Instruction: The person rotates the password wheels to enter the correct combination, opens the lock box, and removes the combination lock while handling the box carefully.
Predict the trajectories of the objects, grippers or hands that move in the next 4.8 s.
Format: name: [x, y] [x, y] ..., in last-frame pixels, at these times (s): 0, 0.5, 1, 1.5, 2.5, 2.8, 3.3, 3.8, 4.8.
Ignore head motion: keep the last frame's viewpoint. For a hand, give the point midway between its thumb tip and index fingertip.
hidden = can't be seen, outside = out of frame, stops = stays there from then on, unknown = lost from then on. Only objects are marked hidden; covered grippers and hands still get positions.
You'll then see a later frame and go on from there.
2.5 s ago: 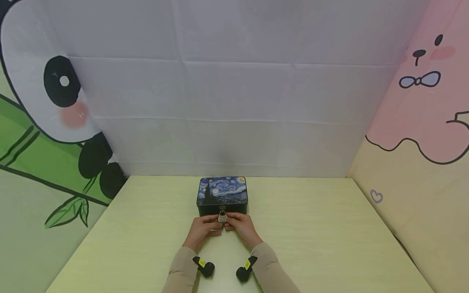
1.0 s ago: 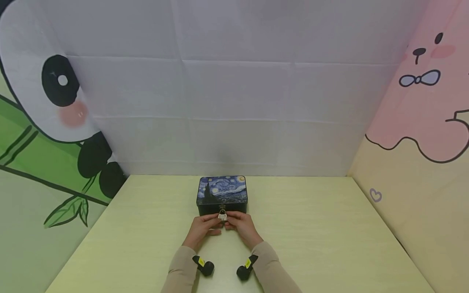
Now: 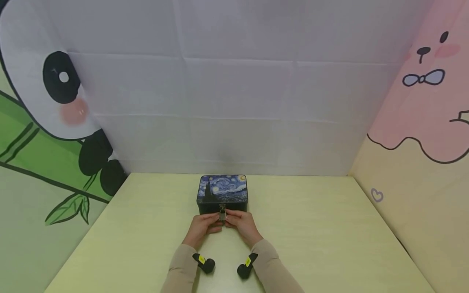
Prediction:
right hand: [219, 213] [220, 213] [220, 212] [220, 212] [221, 213] [220, 214] [220, 214] [221, 215] [229, 210]

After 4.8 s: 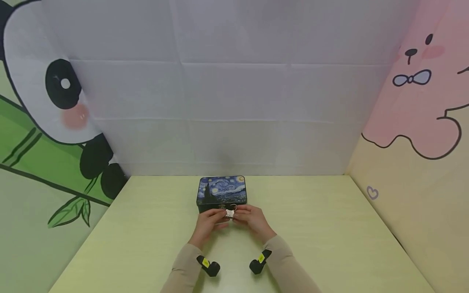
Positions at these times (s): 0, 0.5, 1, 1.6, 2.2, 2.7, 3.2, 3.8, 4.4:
silver combination padlock: [230, 214] [238, 214] [247, 217] [257, 224] [268, 238] [276, 253] [282, 271] [286, 286] [287, 285]
left hand: [219, 210] [229, 211] [236, 214] [247, 221] [258, 233] [267, 250] [272, 267] [274, 286] [275, 288]
right hand: [228, 210] [237, 211] [244, 214] [254, 221] [264, 233] [272, 247] [278, 262] [279, 280] [277, 285]

